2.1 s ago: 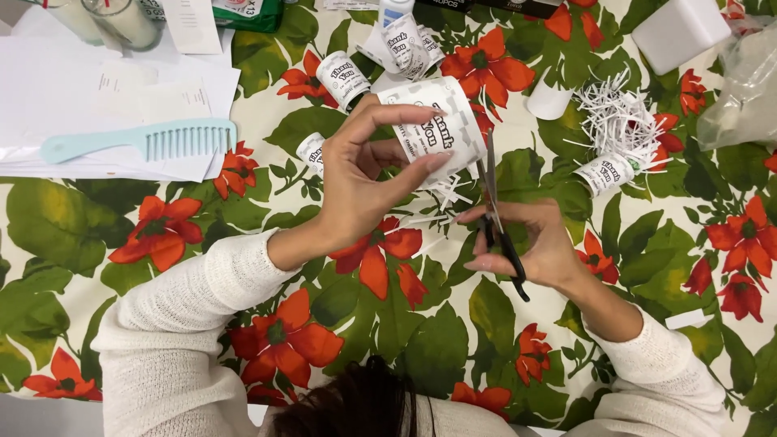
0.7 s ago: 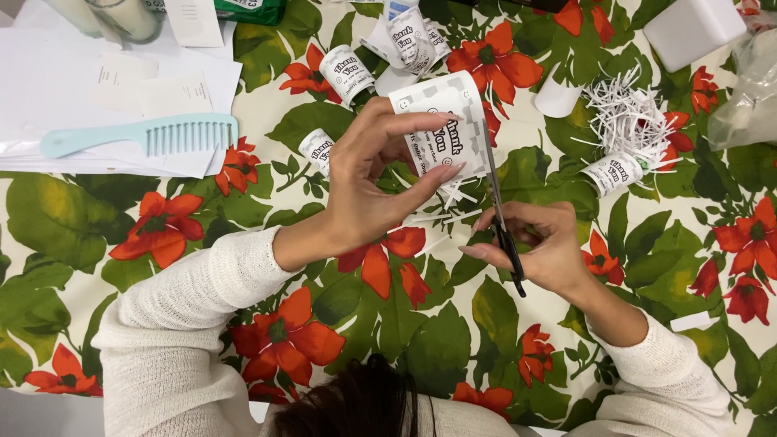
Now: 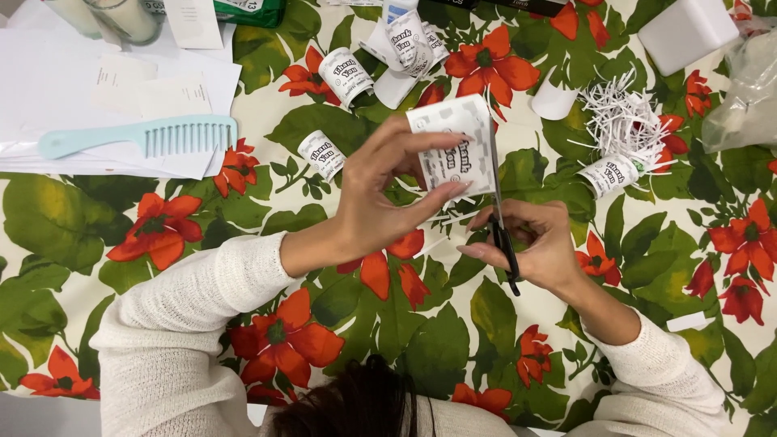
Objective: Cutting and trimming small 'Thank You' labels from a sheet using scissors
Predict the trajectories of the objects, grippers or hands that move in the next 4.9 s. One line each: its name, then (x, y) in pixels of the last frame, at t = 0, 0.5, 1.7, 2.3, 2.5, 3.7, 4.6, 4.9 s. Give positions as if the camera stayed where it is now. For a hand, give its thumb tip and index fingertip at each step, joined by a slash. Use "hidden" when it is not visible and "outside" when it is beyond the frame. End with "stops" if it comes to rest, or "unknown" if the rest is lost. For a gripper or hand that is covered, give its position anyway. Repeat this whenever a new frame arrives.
black-handled scissors: (499, 214) (501, 213) (510, 215) (526, 222) (525, 222) (516, 216) (509, 215) (521, 196)
white Thank You label: (454, 149) (459, 156) (463, 152) (449, 170) (449, 172) (445, 171) (448, 181) (449, 165)
left hand: (461, 181)/(453, 141) (467, 189)/(460, 148) (457, 197)/(459, 155) (457, 184)/(466, 169) (458, 187)/(467, 173) (455, 182)/(464, 168) (460, 196)/(470, 181) (438, 166)/(465, 158)
right hand: (464, 250)/(473, 227) (462, 241)/(476, 228) (487, 262)/(475, 233) (513, 270)/(509, 244) (512, 271)/(508, 244) (500, 260)/(505, 240) (488, 260)/(494, 238) (500, 241)/(505, 220)

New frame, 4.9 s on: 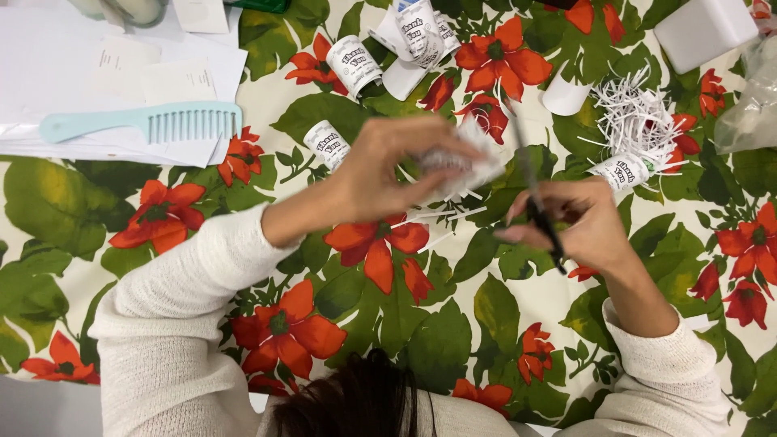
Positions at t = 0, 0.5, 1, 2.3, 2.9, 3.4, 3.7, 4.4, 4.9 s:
black-handled scissors: (533, 194) (579, 164) (586, 166) (526, 242) (527, 242) (525, 236) (524, 235) (520, 232) (522, 229)
white Thank You label: (461, 160) (426, 49) (431, 36) stops
white Thank You label: (327, 143) (327, 143) (327, 143) (487, 195) (486, 191) (486, 191) (487, 191) (483, 190) (483, 197)
left hand: (450, 161)/(480, 154) (423, 51)/(435, 19) (385, 94)/(375, 61) (478, 212)/(493, 201) (477, 205)/(492, 194) (479, 209)/(490, 195) (478, 209)/(493, 195) (477, 205)/(490, 191) (482, 216)/(493, 200)
right hand: (510, 239)/(515, 218) (535, 210)/(542, 199) (544, 210)/(547, 195) (503, 298)/(499, 253) (505, 292)/(502, 252) (506, 290)/(507, 256) (505, 287)/(508, 254) (497, 281)/(507, 252) (501, 272)/(506, 248)

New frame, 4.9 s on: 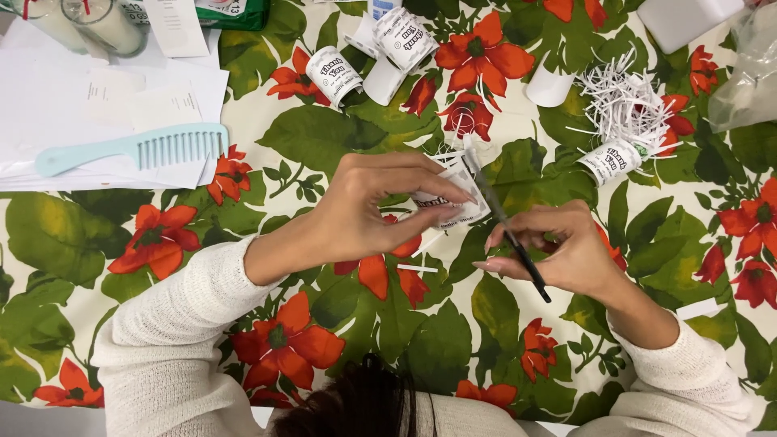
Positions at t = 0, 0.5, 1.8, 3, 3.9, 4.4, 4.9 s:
black-handled scissors: (506, 225) (522, 208) (571, 189) (492, 227) (492, 227) (491, 223) (490, 217)
white Thank You label: (454, 198) (451, 271) (467, 181) (445, 150) (443, 151) (442, 145) (439, 144)
left hand: (457, 217)/(465, 200) (463, 289)/(477, 282) (460, 192)/(457, 171) (453, 182)/(444, 130) (453, 182)/(442, 131) (451, 182)/(437, 127) (452, 183)/(434, 126)
right hand: (489, 269)/(492, 245) (483, 260)/(477, 219) (492, 210)/(515, 188) (457, 267)/(456, 233) (457, 263)/(457, 227) (458, 257)/(464, 233) (460, 251)/(472, 233)

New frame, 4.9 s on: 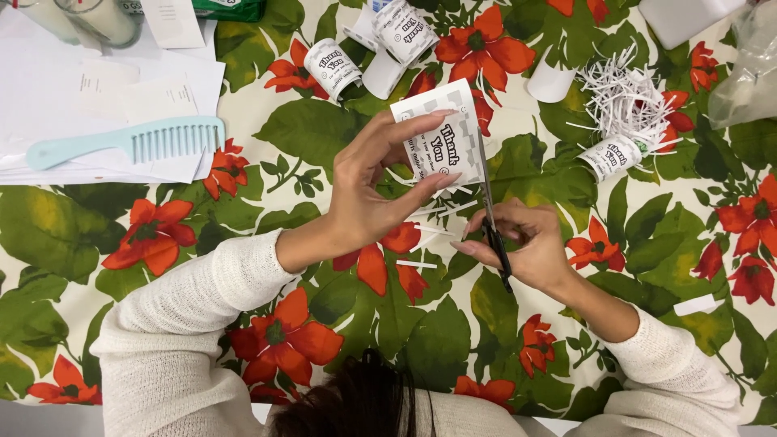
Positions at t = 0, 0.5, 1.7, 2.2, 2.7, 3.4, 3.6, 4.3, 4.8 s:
black-handled scissors: (489, 212) (488, 208) (508, 199) (521, 219) (514, 217) (511, 214) (509, 214) (499, 217) (538, 185)
white Thank You label: (439, 137) (447, 148) (444, 155) (446, 168) (445, 175) (443, 170) (443, 172) (450, 189) (404, 51)
left hand: (452, 177)/(434, 119) (457, 185)/(443, 128) (451, 183)/(449, 153) (448, 186)/(461, 175) (452, 195)/(464, 182) (449, 190)/(462, 177) (448, 189)/(463, 182) (449, 203)/(466, 200) (405, 64)/(423, 25)
right hand: (459, 246)/(471, 228) (457, 245)/(468, 227) (490, 251)/(486, 222) (512, 274)/(501, 236) (507, 273)/(498, 239) (503, 260)/(503, 237) (497, 260)/(500, 237) (489, 259)/(492, 239) (508, 232)/(518, 204)

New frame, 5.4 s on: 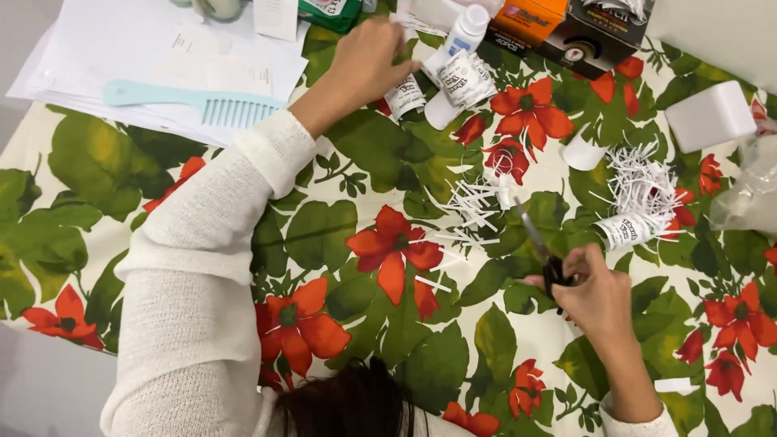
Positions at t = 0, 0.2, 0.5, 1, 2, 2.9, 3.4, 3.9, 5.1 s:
black-handled scissors: (545, 255) (548, 250) (547, 250) (542, 253) (537, 268) (541, 278) (540, 273) (538, 270) (531, 265)
curled stack of Thank You labels: (404, 96) (402, 97) (395, 106) (365, 150) hidden (386, 154) stops
white Thank You label: hidden hidden hidden hidden (472, 171) (516, 217) (513, 213) (513, 214) (507, 216)
left hand: (422, 63)/(397, 54) (417, 79)/(390, 85) (410, 93)/(391, 94) (374, 118)/(367, 128) (465, 169)/(486, 154) (508, 232)/(519, 231) stops
right hand: (530, 284)/(567, 268) (533, 279)/(571, 282) (530, 284)/(571, 284) (526, 287)/(564, 282) (521, 310)/(528, 275) (522, 334)/(520, 280) (519, 326)/(520, 277) (517, 317)/(524, 280) (512, 312)/(518, 281)

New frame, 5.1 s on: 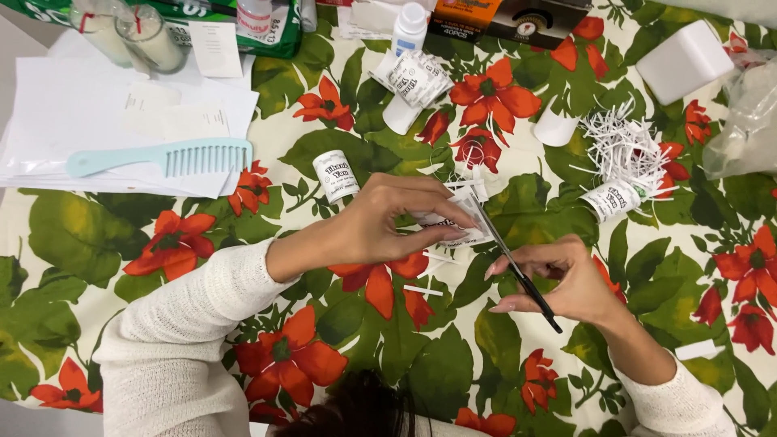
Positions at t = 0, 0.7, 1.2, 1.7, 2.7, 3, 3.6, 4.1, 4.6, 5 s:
black-handled scissors: (509, 257) (504, 255) (523, 244) (542, 212) (570, 187) (540, 213) (481, 236) (485, 232) stops
white Thank You label: (459, 218) (454, 226) (456, 233) (455, 269) (477, 182) (468, 195) (432, 145) (440, 153) stops
left hand: (460, 235)/(474, 230) (458, 238)/(475, 235) (455, 248)/(481, 233) (459, 286)/(479, 283) (464, 216)/(469, 173) (464, 227)/(471, 182) (440, 190)/(423, 135) (446, 193)/(435, 140) stops
right hand: (498, 308)/(499, 276) (491, 299)/(493, 274) (500, 287)/(503, 261) (490, 270)/(493, 224) (494, 212)/(520, 186) (478, 234)/(503, 206) (455, 282)/(451, 244) (454, 273)/(457, 241) stops

